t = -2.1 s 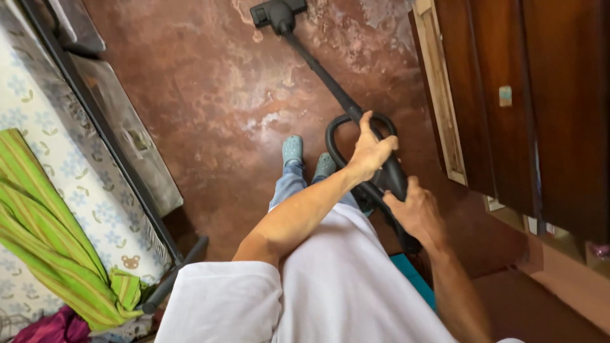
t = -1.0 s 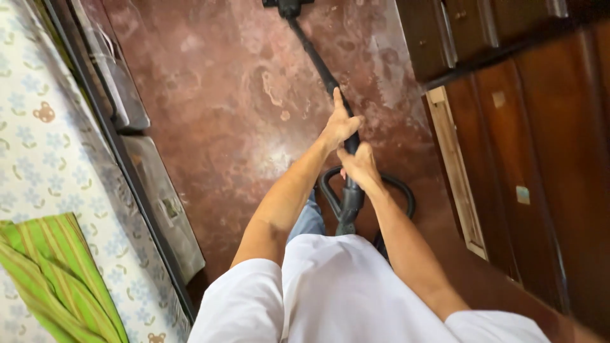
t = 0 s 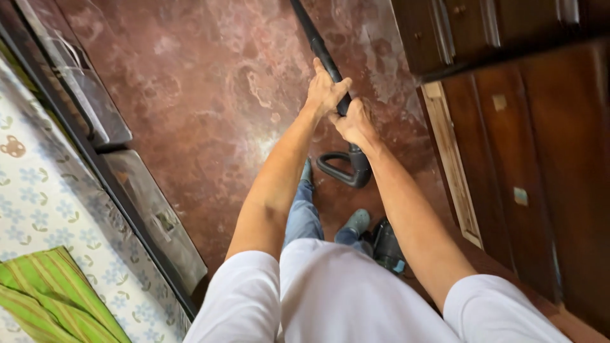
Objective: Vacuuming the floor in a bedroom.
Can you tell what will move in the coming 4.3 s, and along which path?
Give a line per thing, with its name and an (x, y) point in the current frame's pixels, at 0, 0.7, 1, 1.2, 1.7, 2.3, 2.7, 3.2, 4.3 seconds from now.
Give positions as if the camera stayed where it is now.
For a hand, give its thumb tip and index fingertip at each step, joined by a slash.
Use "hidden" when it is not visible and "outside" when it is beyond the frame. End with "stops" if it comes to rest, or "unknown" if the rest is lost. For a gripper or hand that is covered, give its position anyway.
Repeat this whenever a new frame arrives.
black vacuum wand with floor nozzle and hose: (322, 53) (405, 203) (424, 259) (428, 270) (386, 160) outside outside (388, 111) (390, 261)
left hand: (349, 82)/(312, 58) (443, 252)/(413, 208) (469, 315)/(448, 282) (467, 321)/(445, 290) (413, 215)/(401, 193) (374, 43)/(352, 12) (376, 34)/(348, 5) (419, 158)/(389, 120) (395, 295)/(397, 290)
right hand: (329, 114)/(344, 110) (430, 282)/(445, 264) (450, 340)/(470, 317) outside/(470, 336) (398, 231)/(410, 233) (356, 58)/(363, 66) (364, 55)/(379, 48) (398, 168)/(416, 159) outside/(416, 341)

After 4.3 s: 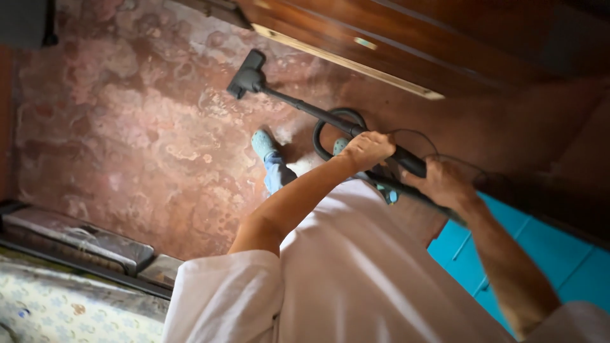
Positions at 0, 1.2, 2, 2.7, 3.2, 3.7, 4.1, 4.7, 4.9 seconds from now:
black vacuum wand with floor nozzle and hose: (345, 126) outside outside (336, 92) (425, 99) (361, 100) (301, 100) (242, 26) outside
left hand: (381, 149)/(382, 145) (219, 13)/outside (254, 21)/outside (375, 118)/(377, 92) (475, 127)/(490, 100) (400, 127)/(400, 104) (334, 119)/(332, 100) (272, 40)/(270, 26) outside
right hand: (404, 176)/(421, 165) (225, 5)/outside (256, 21)/(275, 10) (402, 130)/(425, 111) (526, 149)/(559, 127) (426, 143)/(452, 128) (364, 129)/(377, 112) (291, 50)/(309, 29) (246, 16)/outside

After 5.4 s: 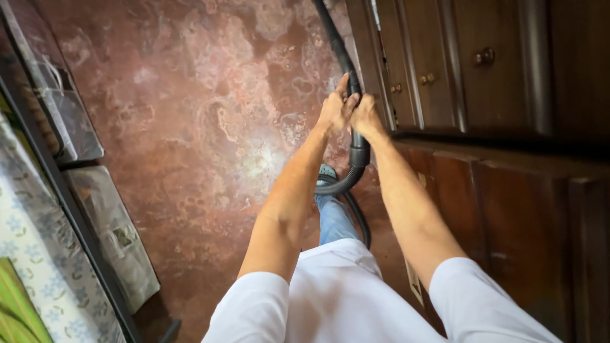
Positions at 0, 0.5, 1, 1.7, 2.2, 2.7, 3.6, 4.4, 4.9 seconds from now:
black vacuum wand with floor nozzle and hose: (342, 55) (355, 101) (353, 230) (317, 293) (297, 234) (260, 48) (250, 70) (316, 235) (306, 230)
left hand: (357, 95)/(345, 70) (369, 141)/(371, 124) (371, 280)/(383, 258) outside/(339, 328) (315, 292)/(327, 271) (289, 90)/(285, 71) (259, 124)/(280, 100) (329, 287)/(341, 267) (318, 282)/(329, 262)
right hand: (346, 100)/(347, 107) (363, 153)/(383, 144) (374, 281)/(391, 269) outside (322, 298)/(342, 282) (267, 113)/(290, 117) (275, 139)/(294, 135) (354, 297)/(357, 290) (341, 297)/(346, 289)

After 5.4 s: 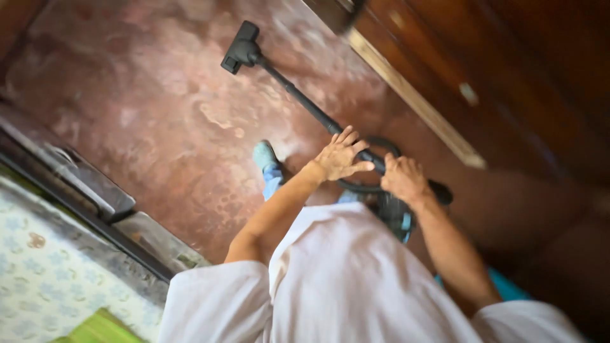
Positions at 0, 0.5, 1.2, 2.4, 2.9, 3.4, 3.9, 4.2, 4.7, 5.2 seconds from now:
black vacuum wand with floor nozzle and hose: (332, 126) (236, 22) (231, 30) (403, 224) (320, 155) (208, 59) outside outside (159, 30) (243, 135)
left hand: (370, 172)/(367, 146) (278, 49)/(273, 37) (270, 52)/(264, 41) (457, 277)/(440, 240) (363, 189)/(349, 166) (244, 79)/(238, 73) outside outside (194, 56)/(200, 54) (273, 163)/(273, 149)
right hand: (390, 175)/(391, 165) (272, 65)/(273, 51) (267, 70)/(273, 67) (456, 278)/(458, 264) (381, 203)/(382, 178) (247, 111)/(262, 96) (187, 32)/(199, 19) (174, 25)/(188, 20) (203, 84)/(216, 90) (288, 187)/(305, 171)

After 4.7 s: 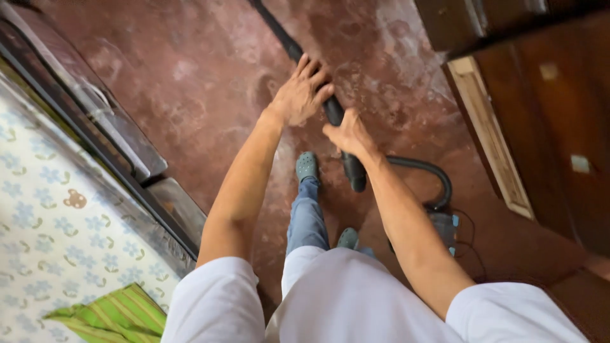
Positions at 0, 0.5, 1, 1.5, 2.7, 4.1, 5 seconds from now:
black vacuum wand with floor nozzle and hose: (295, 52) (356, 188) (435, 286) (417, 274) (232, 45) (321, 234) (296, 222)
left hand: (328, 94)/(329, 88) (383, 225)/(379, 206) (467, 329)/(459, 299) (443, 307)/(435, 276) (263, 77)/(262, 64) (349, 266)/(343, 245) (327, 241)/(324, 228)
right hand: (327, 123)/(336, 130) (386, 247)/(400, 230) outside/(487, 328) (467, 324)/(473, 308) (264, 110)/(278, 103) (356, 298)/(367, 300) (328, 273)/(348, 259)

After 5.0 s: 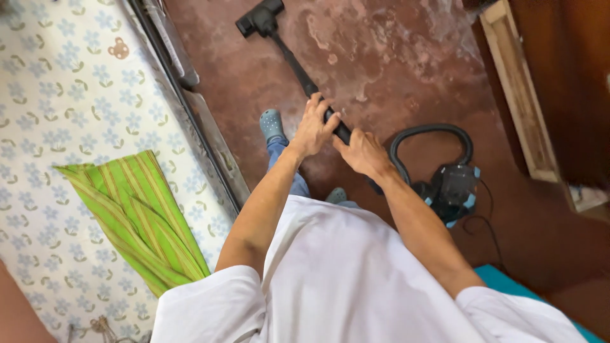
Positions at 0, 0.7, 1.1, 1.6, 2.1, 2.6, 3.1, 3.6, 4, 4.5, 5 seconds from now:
black vacuum wand with floor nozzle and hose: (311, 90) outside outside outside (303, 124) (305, 145) (242, 83) outside outside outside (228, 107)
left hand: (335, 125)/(335, 110) outside outside (272, 27)/(252, 10) (337, 151)/(316, 136) (337, 171)/(322, 163) (266, 99)/(258, 95) (211, 5)/outside outside (207, 27)/(186, 9) (263, 131)/(242, 113)
right hand: (332, 141)/(353, 143) outside/(253, 4) outside (258, 36)/(266, 66) (323, 162)/(329, 187) (327, 191)/(349, 209) (249, 119)/(279, 138) (188, 13)/(206, 43) outside/(181, 3) (182, 34)/(202, 66) (241, 149)/(257, 172)

